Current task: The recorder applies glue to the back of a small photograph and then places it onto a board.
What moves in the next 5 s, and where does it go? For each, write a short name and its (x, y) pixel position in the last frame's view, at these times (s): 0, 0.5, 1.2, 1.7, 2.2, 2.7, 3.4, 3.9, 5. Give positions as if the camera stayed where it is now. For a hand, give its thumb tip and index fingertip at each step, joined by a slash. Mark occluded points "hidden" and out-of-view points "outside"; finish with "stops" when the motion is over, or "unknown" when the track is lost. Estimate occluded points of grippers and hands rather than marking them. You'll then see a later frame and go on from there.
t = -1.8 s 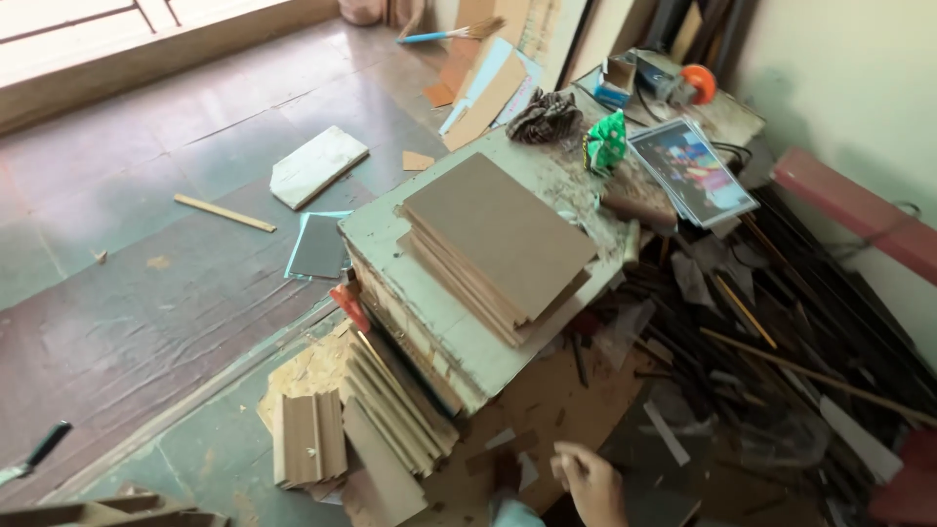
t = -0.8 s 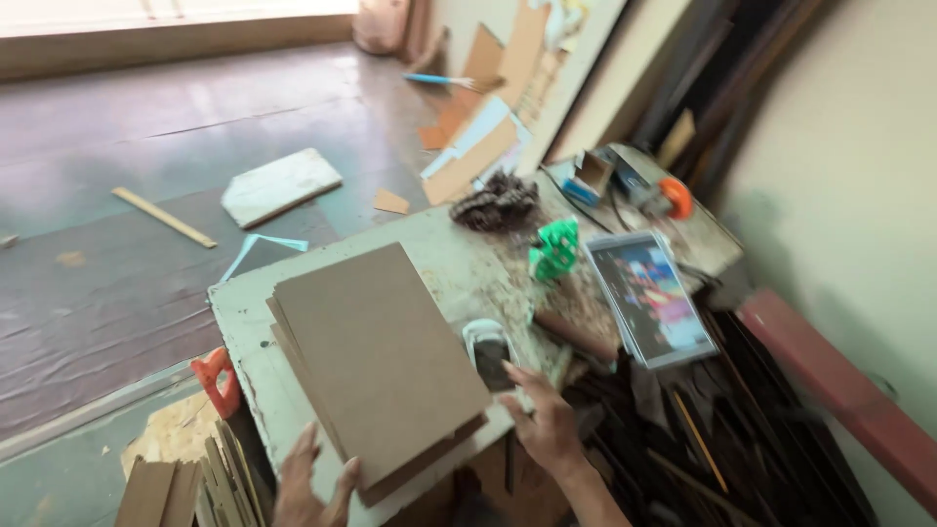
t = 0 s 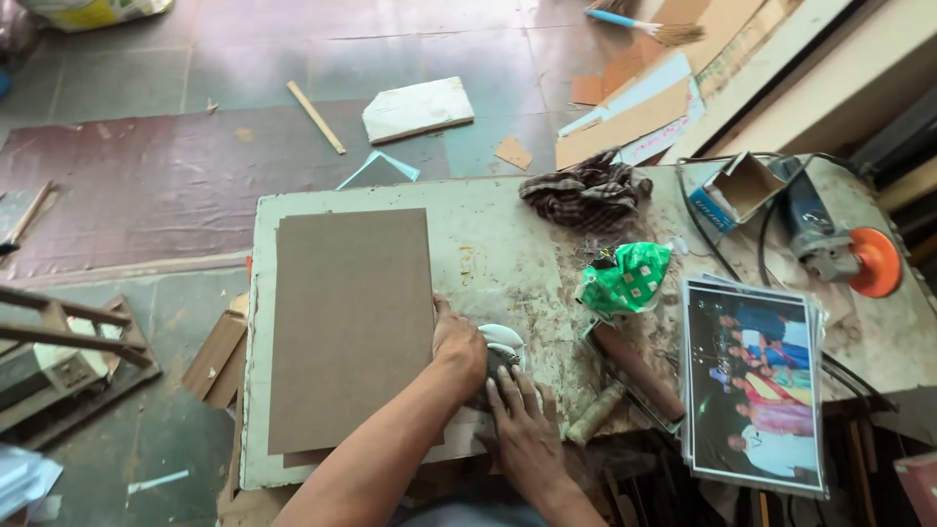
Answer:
brown hardboard sheet: (356, 329) (356, 329) (356, 329) (356, 329) (356, 329) (356, 329) (367, 325) (349, 350) (339, 352)
black glue scraper: (498, 373) (497, 384) (517, 377) (508, 389) (548, 353) (513, 372) (456, 402) (382, 324) hidden
left hand: (467, 363)/(465, 344) (463, 356)/(463, 327) (463, 359)/(462, 331) (471, 357)/(465, 323) (363, 377)/(335, 334) (352, 434)/(297, 400) (295, 430)/(298, 392) (263, 448)/(311, 393) (279, 449)/(336, 398)
right hand: (489, 427)/(499, 378) (492, 418)/(488, 379) (520, 377)/(510, 360) (523, 398)/(503, 377) (550, 346)/(537, 339) (434, 428)/(411, 410) (490, 381)/(467, 365) (396, 317)/(408, 312) (298, 455)/(262, 433)

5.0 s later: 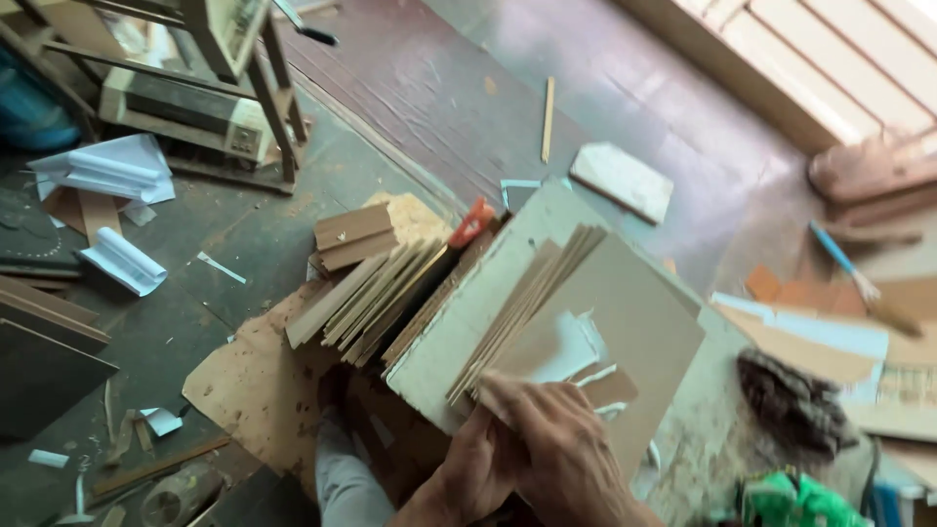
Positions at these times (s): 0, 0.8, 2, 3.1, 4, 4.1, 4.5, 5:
brown hardboard sheet: (593, 359) (592, 376) (591, 359) (586, 357) (587, 356) (597, 353) (596, 339) (589, 359)
black glue scraper: hidden (575, 322) (634, 335) hidden (675, 352) (640, 353) (550, 495) (639, 385)
right hand: (529, 415)/(520, 373) (560, 360)/(550, 354) (627, 363)/(620, 344) (620, 444)/(611, 428) (668, 376)/(659, 353) (643, 374)/(635, 350) (588, 478)/(580, 446) (642, 445)/(630, 412)

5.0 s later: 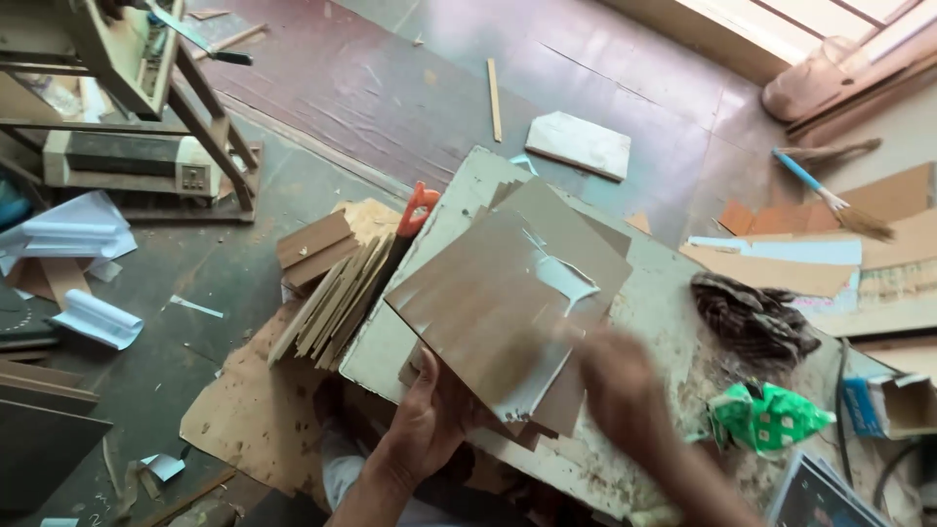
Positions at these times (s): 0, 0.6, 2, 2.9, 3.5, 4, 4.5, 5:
brown hardboard sheet: (508, 299) (506, 305) (512, 314) (515, 313) (519, 318) (513, 309) (519, 288) (525, 303)
black glue scraper: (564, 314) (633, 216) (544, 258) (427, 368) (535, 298) (557, 323) (496, 432) hidden
left hand: (420, 347)/(479, 331) (424, 347)/(471, 331) (406, 353)/(475, 331) (409, 364)/(472, 336) (424, 367)/(474, 341) (428, 361)/(483, 335) (432, 360)/(485, 347) (434, 362)/(496, 342)
right hand: (570, 369)/(552, 340) (646, 215)/(639, 204) (545, 258)/(542, 243) (443, 373)/(426, 338) (526, 326)/(513, 296) (559, 344)/(549, 312) (537, 423)/(520, 396) (577, 379)/(564, 356)

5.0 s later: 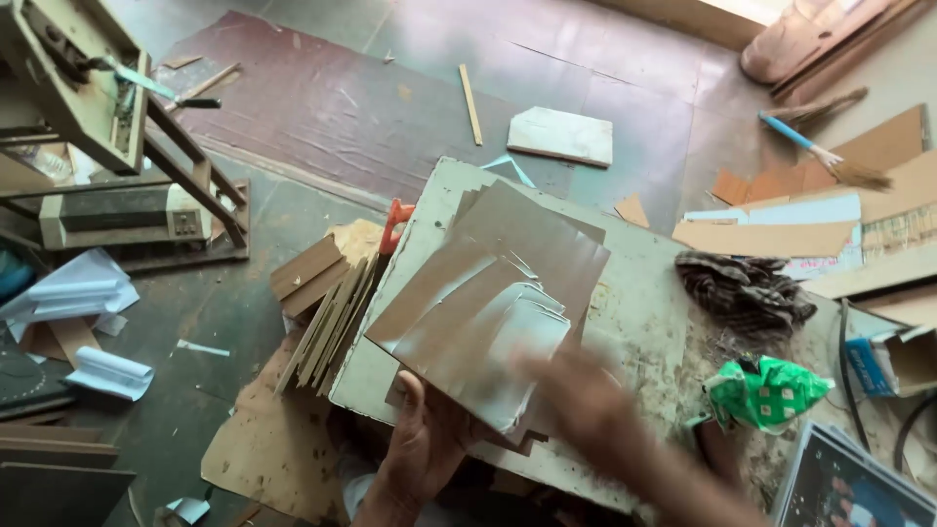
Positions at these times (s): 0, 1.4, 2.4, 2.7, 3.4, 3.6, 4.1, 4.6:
brown hardboard sheet: (489, 303) (469, 313) (462, 327) (477, 310) (475, 308) (478, 294) (483, 289) (486, 305)
black glue scraper: hidden (625, 273) (574, 245) (444, 418) (567, 266) (475, 358) (488, 369) (568, 379)
left hand: (402, 372)/(467, 345) (388, 375)/(453, 353) (375, 382)/(441, 347) (392, 381)/(457, 362) (395, 371)/(459, 350) stops
right hand: (541, 373)/(524, 351) (616, 279)/(616, 276) (552, 244)/(551, 235) (464, 405)/(443, 388) (563, 288)/(556, 272) (498, 382)/(490, 365) (513, 396)/(489, 364) (582, 397)/(555, 365)

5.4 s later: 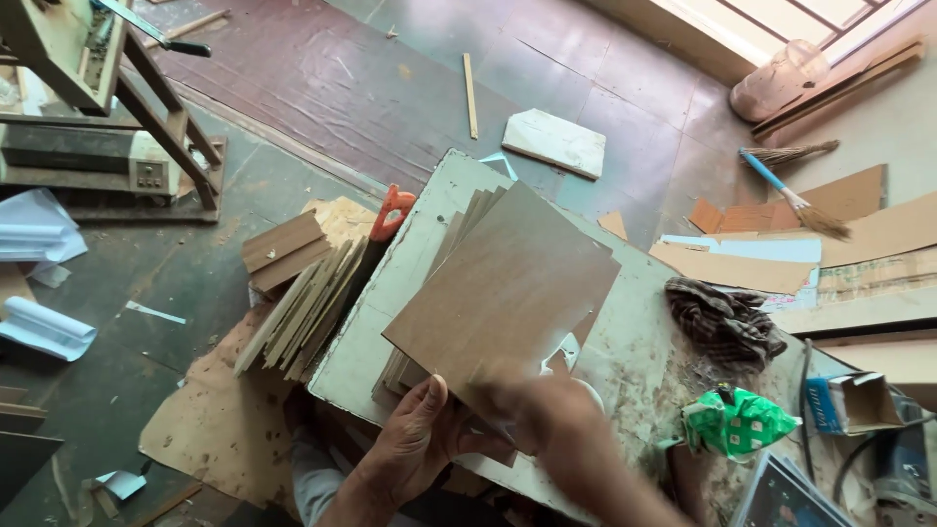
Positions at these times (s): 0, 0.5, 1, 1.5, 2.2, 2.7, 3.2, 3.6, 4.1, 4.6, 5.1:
brown hardboard sheet: (502, 300) (506, 309) (508, 307) (515, 305) (575, 320) (533, 294) (600, 339) stops
black glue scraper: (490, 398) (594, 383) (561, 265) (609, 279) (693, 456) (681, 479) stops
family group photograph: (791, 501) (791, 501) (791, 501) (791, 501) (791, 501) (791, 501) outside outside outside outside outside
left hand: (434, 375)/(482, 383) (432, 376)/(474, 373) (415, 368)/(482, 360) (434, 375)/(484, 357) (447, 391)/(469, 378) (402, 364)/(397, 369) (467, 403)/(456, 424) (737, 515)/(722, 490) (764, 486)/(746, 489) (737, 496)/(707, 486) (751, 480)/(735, 510)
right hand: (525, 399)/(515, 373) (597, 402)/(588, 366) (563, 280)/(559, 273) (614, 287)/(605, 268) (670, 460)/(662, 438) outside outside outside outside outside outside

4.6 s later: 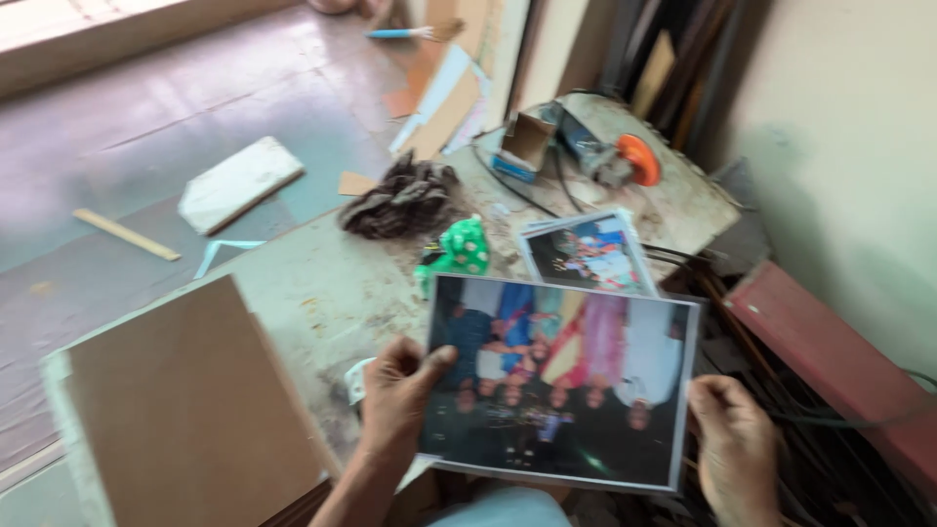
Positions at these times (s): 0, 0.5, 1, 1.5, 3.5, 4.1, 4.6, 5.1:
family group photograph: (558, 382) (574, 407) (568, 412) (568, 423) (229, 287) (165, 444) (227, 402) (233, 416)
left hand: (446, 353)/(427, 370) (422, 347)/(439, 372) (431, 366)/(442, 379) (437, 377)/(445, 390) (246, 423)/(254, 408) (140, 511)/(162, 484) (221, 499)/(225, 497) (225, 507)/(230, 510)
right hand: (697, 391)/(694, 388) (739, 376)/(736, 380) (737, 371)/(731, 376) (732, 374)/(727, 380) (567, 477)/(557, 464) (357, 397)/(350, 370) (377, 413)/(388, 408) (381, 419)/(392, 419)

